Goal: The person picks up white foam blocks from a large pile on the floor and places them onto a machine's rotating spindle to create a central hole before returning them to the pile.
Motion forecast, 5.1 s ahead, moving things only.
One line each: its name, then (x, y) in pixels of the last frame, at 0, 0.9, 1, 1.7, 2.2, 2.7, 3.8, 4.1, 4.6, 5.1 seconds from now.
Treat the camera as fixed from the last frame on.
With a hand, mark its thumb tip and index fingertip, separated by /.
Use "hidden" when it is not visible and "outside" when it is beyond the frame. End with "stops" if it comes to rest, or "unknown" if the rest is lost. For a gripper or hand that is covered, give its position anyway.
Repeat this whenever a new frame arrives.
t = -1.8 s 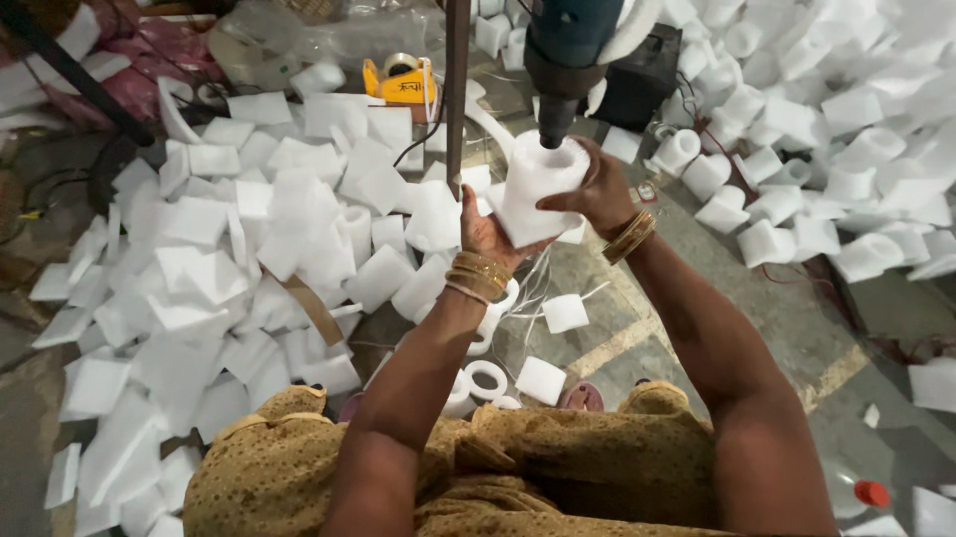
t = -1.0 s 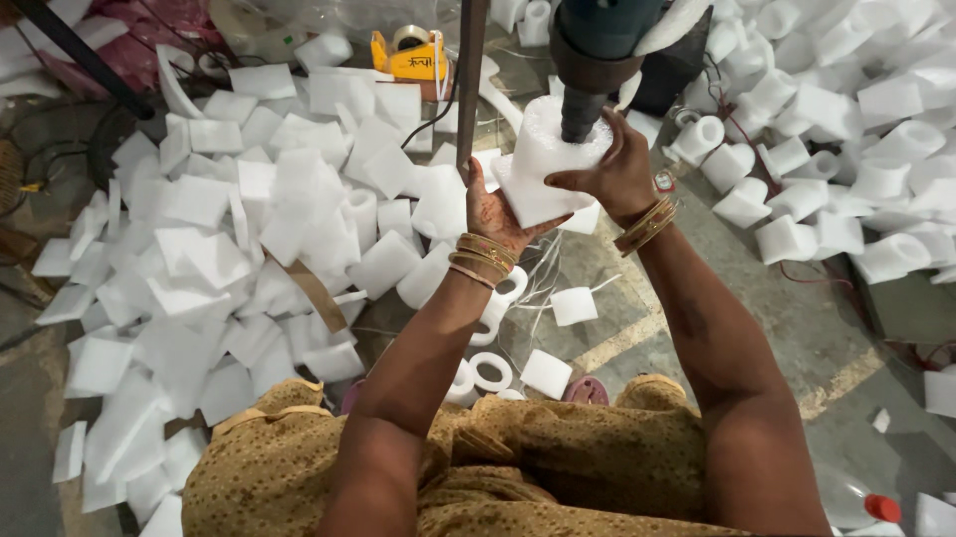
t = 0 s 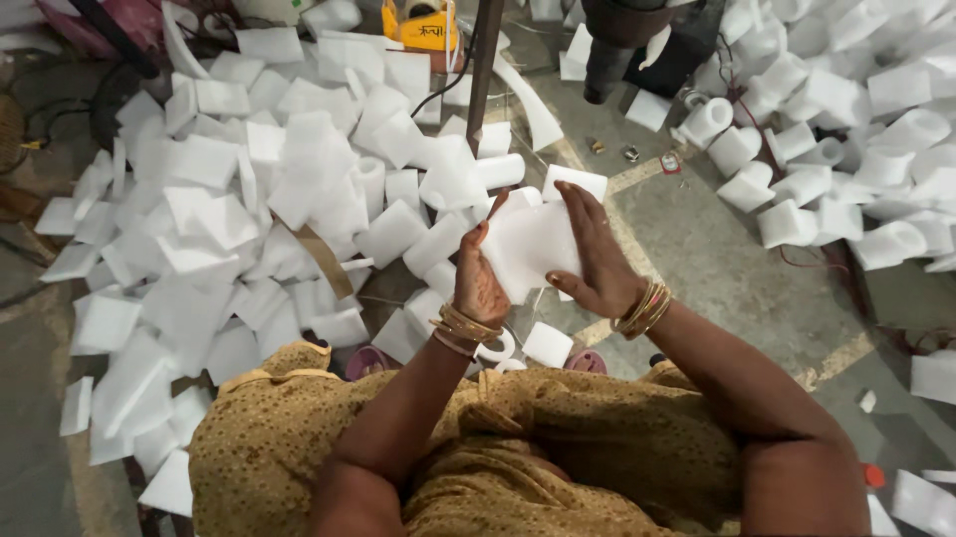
white foam tube: (544, 243) (534, 265) (534, 266) (540, 266) (540, 262) (535, 289) hidden hidden hidden hidden
white foam square: (500, 260) (494, 263) (494, 264) (503, 265) (504, 263) (510, 300) hidden hidden hidden hidden
white foam tube: (547, 345) (547, 345) (547, 345) (547, 345) (547, 345) (547, 345) (531, 338) (546, 347) (569, 271) (519, 257)
white foam square: (339, 327) (339, 327) (339, 327) (339, 327) (339, 327) (339, 327) (347, 292) (371, 252) (480, 251) (489, 276)
left hand: (466, 221)/(509, 199) (482, 234)/(491, 199) (484, 234)/(494, 202) (495, 237)/(493, 203) (512, 248)/(502, 205) (446, 248)/(444, 239) (365, 294)/(316, 281) (377, 245)/(327, 240) (465, 227)/(496, 209) (474, 228)/(523, 221)
right hand: (549, 278)/(567, 183) (555, 236)/(544, 208) (556, 236)/(545, 198) (568, 211)/(531, 229) (567, 206)/(528, 225) (553, 279)/(556, 276) (527, 369)/(528, 313) (541, 366)/(541, 325) (580, 297)/(578, 224) (532, 308)/(533, 195)

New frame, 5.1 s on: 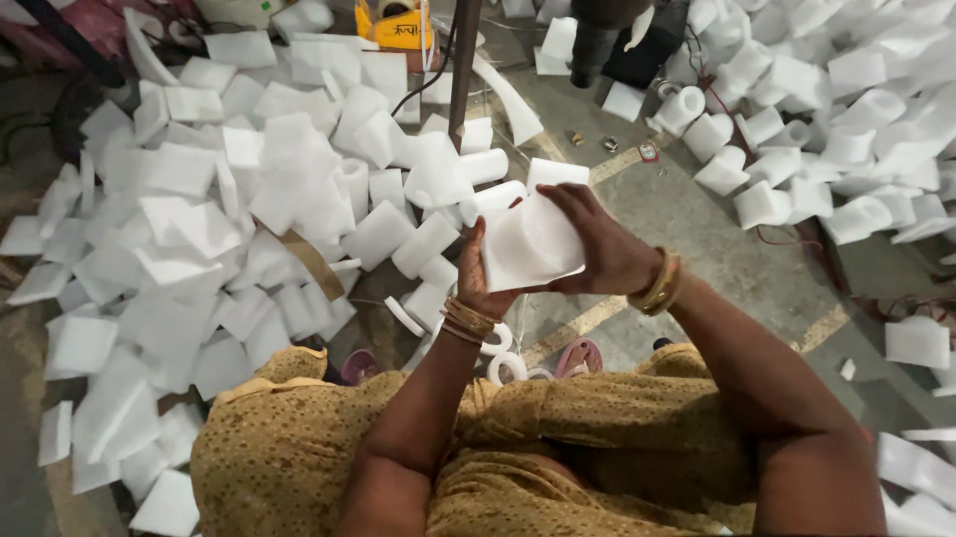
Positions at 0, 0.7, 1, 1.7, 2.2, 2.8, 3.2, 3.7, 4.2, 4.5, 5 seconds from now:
white foam tube: (541, 237) (559, 229) (556, 227) (554, 198) (569, 117) (584, 96) (570, 121) (534, 226) (540, 267) (536, 258) (531, 249)
white foam square: (508, 261) (522, 256) (521, 253) (532, 228) (550, 150) (553, 134) (543, 150) (493, 242) (515, 267) (517, 250) (514, 249)
left hand: (480, 220)/(526, 210) (487, 218)/(544, 215) (487, 221)/(544, 218) (480, 202)/(540, 191) (502, 134)/(554, 119) (498, 125)/(550, 109) (496, 135)/(545, 120) (453, 213)/(484, 193) (466, 239)/(482, 198) (452, 240)/(465, 200) (460, 227)/(468, 195)
right hand: (545, 292)/(540, 182) (548, 274)/(572, 200) (544, 277)/(566, 183) (546, 236)/(568, 159) (557, 150)/(573, 81) (564, 127)/(588, 60) (553, 151)/(580, 85) (536, 272)/(543, 181) (542, 278)/(527, 199) (543, 254)/(530, 187) (540, 225)/(522, 191)

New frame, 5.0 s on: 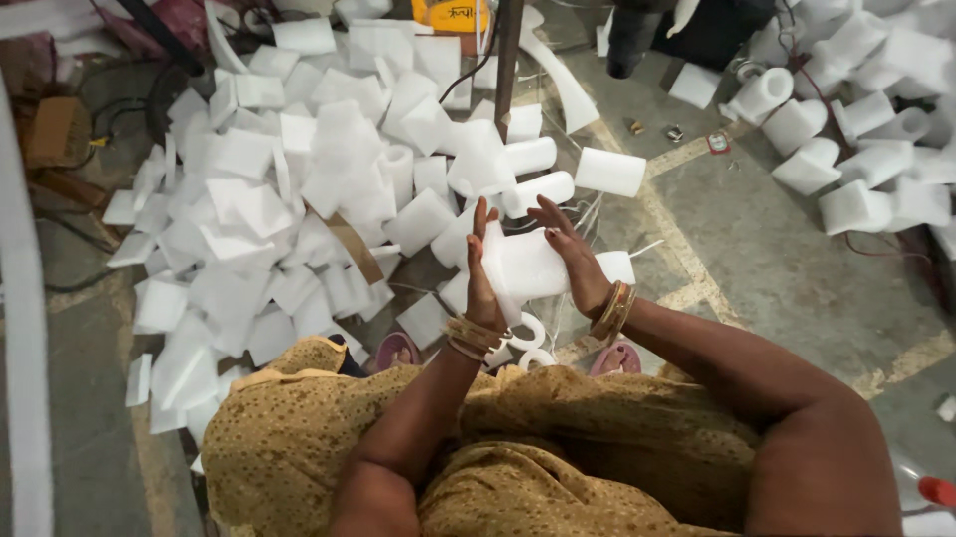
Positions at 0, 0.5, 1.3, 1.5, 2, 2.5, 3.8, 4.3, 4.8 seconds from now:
white foam tube: (533, 265) (530, 282) (729, 121) hidden hidden hidden hidden hidden hidden
white foam square: (497, 273) (502, 297) (702, 141) hidden hidden hidden hidden hidden hidden
white foam tube: (526, 333) (526, 333) (526, 333) (526, 333) (526, 333) (526, 333) (573, 322) (568, 265) (530, 238)
white foam square: hidden hidden hidden hidden hidden (379, 271) (399, 286) (446, 235) (507, 265)
left hand: (467, 236)/(482, 201) (501, 253)/(513, 227) (344, 315)/(355, 319) (356, 304)/(363, 315) (396, 294)/(352, 288) (387, 285)/(342, 282) (407, 272)/(347, 269) (438, 239)/(432, 220) (483, 231)/(515, 219)
right hand: (552, 237)/(539, 198) (544, 267)/(537, 216) (690, 220)/(685, 210) (700, 211)/(700, 203) (558, 367)/(531, 336) (551, 361)/(540, 333) (574, 340)/(558, 301) (570, 279)/(567, 226) (536, 297)/(522, 184)

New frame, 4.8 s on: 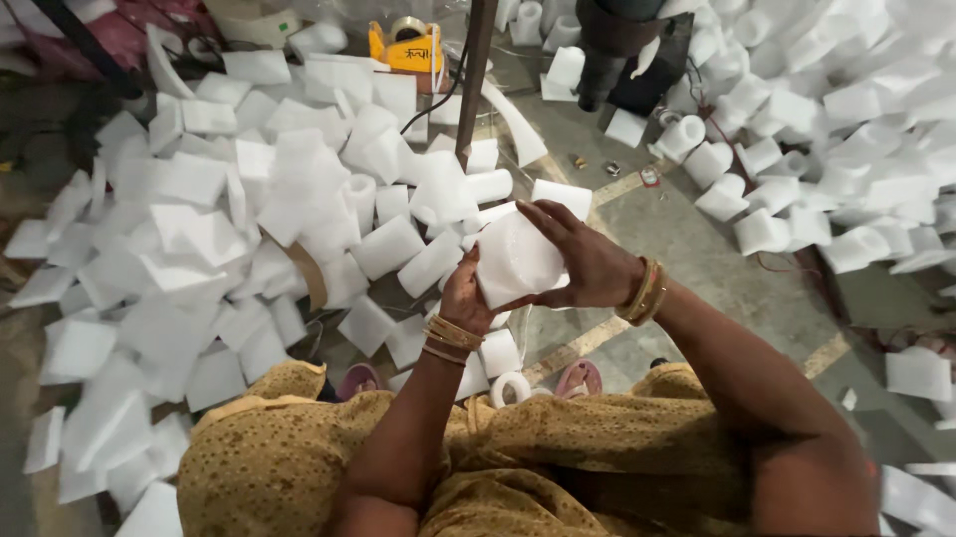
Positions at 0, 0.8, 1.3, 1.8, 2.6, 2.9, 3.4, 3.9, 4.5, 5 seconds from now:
white foam tube: (521, 252) (569, 232) (555, 211) (571, 154) (577, 151) (564, 187) (544, 275) (553, 289) (512, 301) (524, 287)
white foam square: (494, 279) (525, 273) (528, 249) (536, 192) (540, 187) (525, 219) (506, 267) (515, 285) (477, 309) (488, 287)
left hand: (474, 245)/(503, 234) (485, 237)/(527, 232) (479, 209)/(537, 209) (489, 149)/(558, 153) (483, 148)/(554, 153) (484, 175)/(545, 175) (481, 255)/(507, 205) (491, 287)/(512, 220) (459, 266)/(500, 226) (468, 268)/(479, 211)
right hand: (533, 306)/(524, 199) (555, 273)/(585, 192) (547, 241)/(576, 173) (564, 176)/(596, 113) (565, 168)/(599, 110) (553, 213)/(585, 146) (552, 328)/(565, 225) (580, 312)/(573, 235) (525, 351)/(510, 295) (547, 290)/(532, 234)

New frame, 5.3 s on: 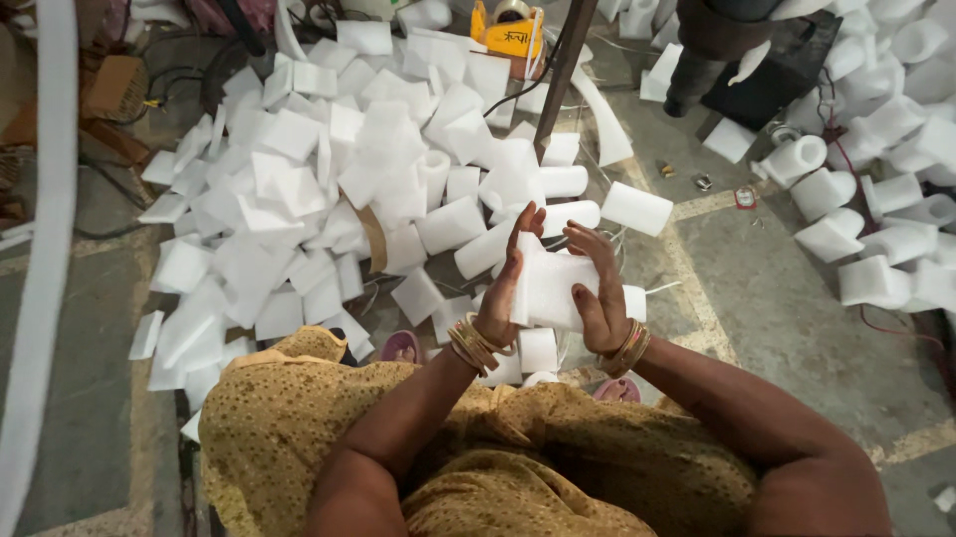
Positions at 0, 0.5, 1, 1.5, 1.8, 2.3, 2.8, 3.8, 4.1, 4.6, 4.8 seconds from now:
white foam tube: (562, 288) (540, 287) hidden hidden hidden hidden hidden hidden hidden hidden hidden
white foam tube: (538, 349) (538, 349) (538, 349) (538, 349) (538, 349) (555, 344) (625, 251) (620, 282) (651, 251) (631, 214) (629, 194)
white foam square: (417, 297) (417, 297) (417, 297) (417, 297) (431, 300) (471, 274) (560, 257) (578, 307) (594, 276) (593, 240) (595, 219)
left hand: (516, 252)/(532, 206) (504, 244)/(518, 234) (390, 279)/(383, 286) (440, 275)/(398, 250) (438, 301)/(408, 280) (474, 262)/(470, 252) (536, 239)/(552, 220) (571, 254)/(605, 261) (562, 234)/(592, 230) (546, 198)/(602, 209) (546, 181)/(608, 187)
right hand: (575, 289)/(573, 231) (571, 278)/(564, 250) (773, 236)/(779, 227) (588, 320)/(587, 289) (538, 381)/(514, 349) (546, 369)/(544, 342) (630, 288)/(653, 249) (609, 335)/(636, 260) (627, 290)/(693, 215) (613, 249)/(660, 180) (612, 224)/(660, 157)

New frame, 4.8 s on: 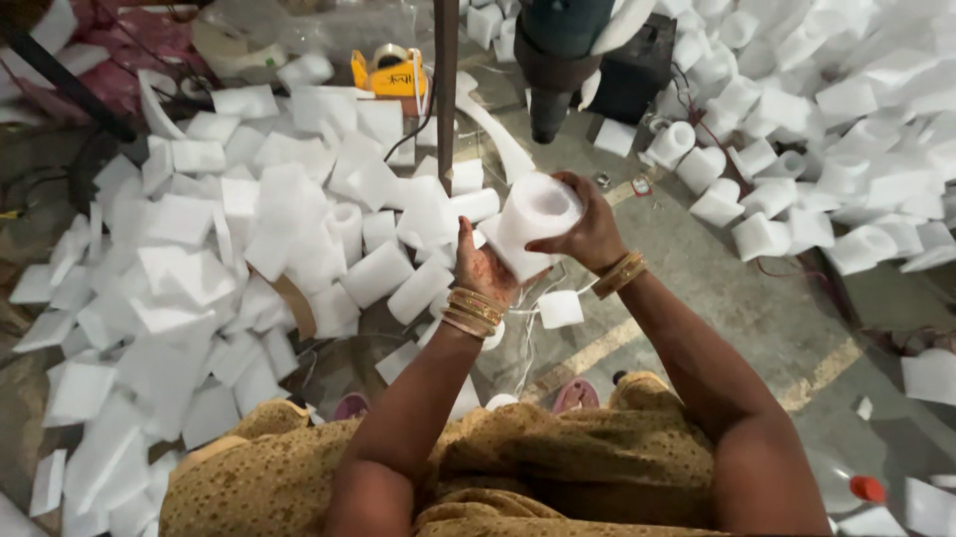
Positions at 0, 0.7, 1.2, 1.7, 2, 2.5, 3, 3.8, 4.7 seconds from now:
white foam tube: (536, 215) (541, 154) (540, 156) (532, 195) (523, 253) (540, 301) (538, 310) (516, 330) (522, 306)
white foam square: (509, 248) (508, 195) (508, 197) (501, 229) (481, 268) (495, 285) (495, 301) (483, 315) (485, 312)
left hand: (456, 218)/(517, 210) (442, 166)/(516, 161) (441, 168)/(515, 162) (444, 190)/(503, 184) (436, 236)/(473, 209) (472, 326)/(479, 255) (470, 307)/(479, 245) (451, 272)/(488, 241) (470, 290)/(469, 242)
right hand: (527, 248)/(554, 177) (531, 185)/(562, 108) (531, 188)/(568, 112) (522, 229)/(550, 157) (521, 301)/(534, 204) (550, 346)/(550, 262) (553, 313)/(546, 250) (526, 341)/(517, 278) (548, 247)/(519, 279)

